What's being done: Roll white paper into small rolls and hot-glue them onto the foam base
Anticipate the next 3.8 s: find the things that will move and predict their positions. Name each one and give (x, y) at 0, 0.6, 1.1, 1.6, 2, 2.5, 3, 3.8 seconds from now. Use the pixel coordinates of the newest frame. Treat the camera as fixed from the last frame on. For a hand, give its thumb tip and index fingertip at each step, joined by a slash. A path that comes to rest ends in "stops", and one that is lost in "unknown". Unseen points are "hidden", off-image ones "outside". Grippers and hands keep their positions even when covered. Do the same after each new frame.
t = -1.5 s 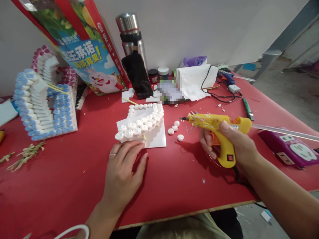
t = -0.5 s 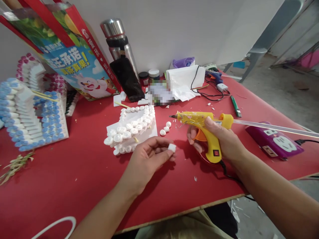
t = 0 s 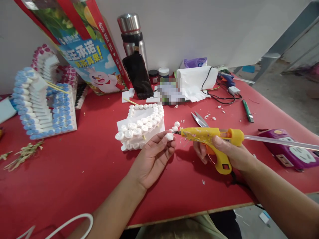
yellow hot glue gun: (213, 139) (212, 141) (213, 140) (213, 140) (213, 139) (223, 133) stops
small white paper roll: (169, 137) (170, 136) (169, 134) (170, 135) (168, 133) (171, 149) (152, 147) (150, 144)
left hand: (169, 138)/(169, 134) (169, 137)/(169, 134) (168, 137)/(167, 132) (170, 138)/(169, 133) (168, 137)/(164, 131) (170, 153)/(172, 148) (150, 152)/(151, 145) (150, 148)/(148, 142)
right hand: (214, 138)/(205, 156) (209, 141)/(208, 162) (208, 139)/(211, 161) (210, 140)/(211, 160) (210, 138)/(211, 158) (225, 129)/(217, 153) (223, 130)/(214, 152) (223, 131)/(215, 153)

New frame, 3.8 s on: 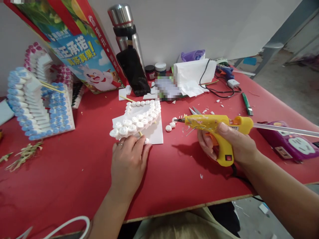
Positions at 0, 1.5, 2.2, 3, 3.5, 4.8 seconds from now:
yellow hot glue gun: (219, 128) (220, 126) (221, 123) (216, 126) (213, 129) (212, 129)
left hand: (147, 145)/(145, 139) (146, 156)/(148, 144) (167, 129)/(170, 130) (173, 126)/(173, 121) (170, 122)/(169, 126) (168, 120)/(166, 124)
right hand: (218, 125)/(212, 148) (218, 121)/(210, 144) (221, 117)/(210, 141) (216, 122)/(207, 142) (209, 128)/(207, 148) (207, 127)/(208, 147)

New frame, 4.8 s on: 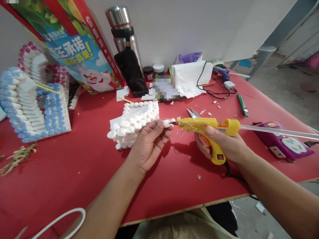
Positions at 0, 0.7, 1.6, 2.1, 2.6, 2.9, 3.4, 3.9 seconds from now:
yellow hot glue gun: (209, 129) (213, 127) (218, 122) (217, 122) stops
small white paper roll: (166, 123) (168, 124) hidden hidden (151, 141) stops
left hand: (166, 122)/(164, 126) (168, 122)/(166, 125) (151, 150)/(160, 144) (145, 147)/(153, 140) (146, 146)/(153, 140) (146, 146)/(152, 140) (148, 147)/(152, 141) (147, 146)/(152, 143)
right hand: (204, 128)/(206, 147) (209, 124)/(208, 146) (217, 116)/(210, 139) stops

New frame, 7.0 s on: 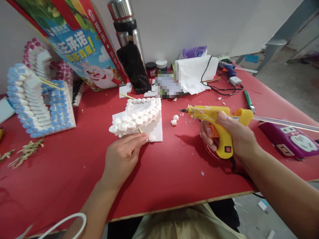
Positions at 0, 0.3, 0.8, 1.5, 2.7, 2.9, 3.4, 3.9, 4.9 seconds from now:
yellow hot glue gun: (218, 119) (218, 120) (218, 120) (218, 120) (219, 120) (218, 120) (218, 120) (219, 118) (227, 115)
left hand: (141, 143)/(149, 139) (141, 145)/(145, 136) (135, 143)/(139, 135) (136, 142)/(140, 137) (146, 141)/(153, 140) (146, 144)/(149, 136) (140, 142)/(145, 138) (142, 149)/(148, 140) (182, 131)/(186, 130)
right hand: (217, 113)/(211, 136) (217, 113)/(211, 136) (217, 114)/(211, 136) (217, 113)/(211, 136) (217, 114)/(211, 137) (217, 114)/(211, 137) (216, 114)/(210, 137) (218, 111)/(208, 133) (230, 105)/(215, 124)

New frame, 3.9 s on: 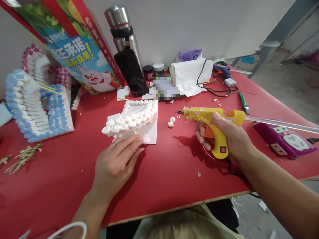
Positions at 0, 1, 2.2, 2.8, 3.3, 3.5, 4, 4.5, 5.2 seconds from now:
yellow hot glue gun: (213, 120) (220, 117) (206, 133) (204, 133) (211, 128) (211, 129) (210, 129) (209, 132) (206, 134)
small white paper roll: (172, 119) hidden (158, 135) (159, 133) (160, 134) (159, 134) (157, 132) (160, 132) (160, 131)
left hand: (140, 151)/(145, 143) (179, 134)/(183, 132) (159, 134)/(161, 134) (161, 135)/(161, 130) (164, 140)/(163, 128) (162, 141)/(160, 126) (161, 137)/(159, 129) (162, 135)/(161, 127) (162, 134)/(160, 127)
right hand: (212, 114)/(203, 135) (221, 108)/(209, 126) (206, 132)/(203, 151) (201, 133)/(202, 152) (210, 126)/(205, 146) (210, 126)/(204, 146) (210, 126)/(202, 146) (208, 133)/(204, 152) (203, 136)/(206, 155)

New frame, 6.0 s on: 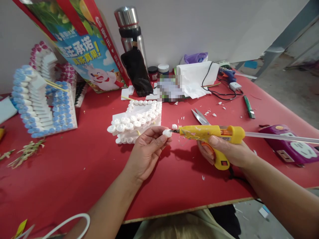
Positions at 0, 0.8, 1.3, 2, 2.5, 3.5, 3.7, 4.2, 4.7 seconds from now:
yellow hot glue gun: (212, 137) (212, 136) (221, 126) stops
small white paper roll: (167, 133) (166, 133) (157, 139) (158, 141) (158, 141) (155, 142) stops
left hand: (168, 136)/(164, 130) (167, 136)/(165, 130) (154, 144)/(159, 138) (155, 144)/(160, 142) (154, 144)/(159, 141) (147, 146)/(151, 139) (148, 146)/(157, 141) (149, 145)/(158, 144) (150, 148)/(159, 145)
right hand: (208, 138)/(213, 159) (208, 136)/(212, 157) (219, 122)/(213, 144) (219, 122)/(213, 145) (219, 122)/(213, 145) (217, 121)/(211, 142) stops

